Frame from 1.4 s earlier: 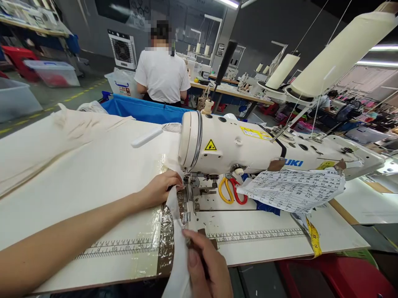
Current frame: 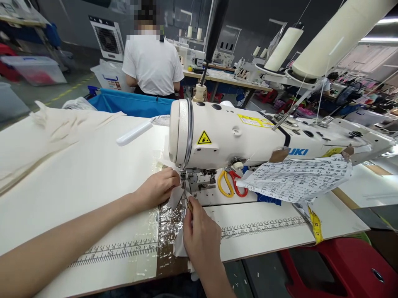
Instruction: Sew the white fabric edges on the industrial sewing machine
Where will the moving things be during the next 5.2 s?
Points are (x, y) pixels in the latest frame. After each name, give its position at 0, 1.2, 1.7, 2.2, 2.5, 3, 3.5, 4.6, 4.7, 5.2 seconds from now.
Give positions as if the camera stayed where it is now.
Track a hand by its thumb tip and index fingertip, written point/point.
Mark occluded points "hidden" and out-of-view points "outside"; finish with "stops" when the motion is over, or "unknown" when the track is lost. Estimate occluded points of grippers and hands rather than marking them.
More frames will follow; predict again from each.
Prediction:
white fabric piece: (178, 211) (193, 260) (186, 259) (180, 262) (176, 261) (175, 246) (173, 237) (174, 215) (173, 214) (171, 210)
wooden-handled awl: (190, 207) hidden hidden hidden (202, 251) (197, 232) (194, 220) (194, 219) (193, 213) (188, 205)
left hand: (178, 184)/(178, 188) (172, 201)/(185, 194) (169, 194)/(184, 187) (174, 190)/(183, 188) (173, 190)/(183, 187) (171, 192)/(183, 187) (174, 196)/(182, 190) (177, 181)/(178, 185) stops

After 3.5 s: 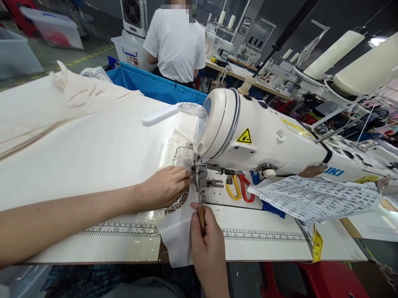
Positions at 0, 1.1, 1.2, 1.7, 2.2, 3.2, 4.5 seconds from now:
white fabric piece: (178, 227) (182, 206) (181, 205) (180, 200) (180, 199) (181, 197) (181, 238)
wooden-handled awl: (201, 215) (203, 215) (201, 208) (199, 200) (198, 198) (198, 194) (202, 259)
left hand: (183, 187)/(192, 183) (188, 173)/(188, 177) (190, 172)/(188, 176) (190, 172)/(189, 176) (190, 173)/(188, 175) (184, 171)/(188, 173) (186, 192)/(194, 182)
right hand: (196, 213)/(190, 208) (202, 216)/(200, 201) (204, 210)/(201, 197) (206, 206)/(199, 194) (205, 206)/(198, 193) (202, 205)/(198, 192) (199, 260)/(197, 241)

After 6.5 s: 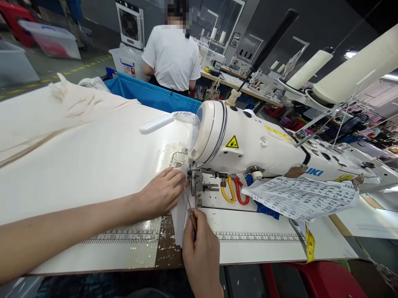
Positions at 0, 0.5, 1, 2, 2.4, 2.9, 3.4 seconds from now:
white fabric piece: (180, 211) (181, 207) (179, 177) (179, 169) (178, 165) (178, 160) (180, 157)
wooden-handled awl: (193, 219) (194, 237) (221, 236) (220, 237) (216, 235) (186, 221) (184, 207)
left hand: (179, 192)/(189, 182) (185, 205)/(189, 191) (183, 208)/(190, 194) (183, 210)/(191, 197) (184, 202)/(190, 190) (180, 195)/(187, 186) (180, 193)/(187, 184)
right hand: (194, 219)/(189, 211) (193, 235)/(186, 229) (216, 229)/(211, 226) (214, 232)/(210, 224) (212, 233)/(214, 217) (187, 215)/(181, 205) (186, 210)/(182, 199)

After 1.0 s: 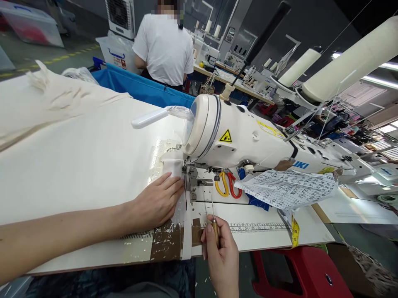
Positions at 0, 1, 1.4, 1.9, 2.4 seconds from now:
white fabric piece: (174, 172) (174, 164) (173, 161) (172, 155) (174, 152)
wooden-handled awl: (215, 228) (214, 229) (210, 227) (181, 215) (179, 202)
left hand: (178, 202)/(184, 189) (178, 204)/(186, 192) (179, 197)/(185, 185) (175, 190)/(182, 182) (175, 188)/(182, 179)
right hand: (210, 221)/(205, 219) (209, 225)/(205, 217) (206, 225)/(208, 211) (182, 209)/(175, 200) (181, 204)/(177, 194)

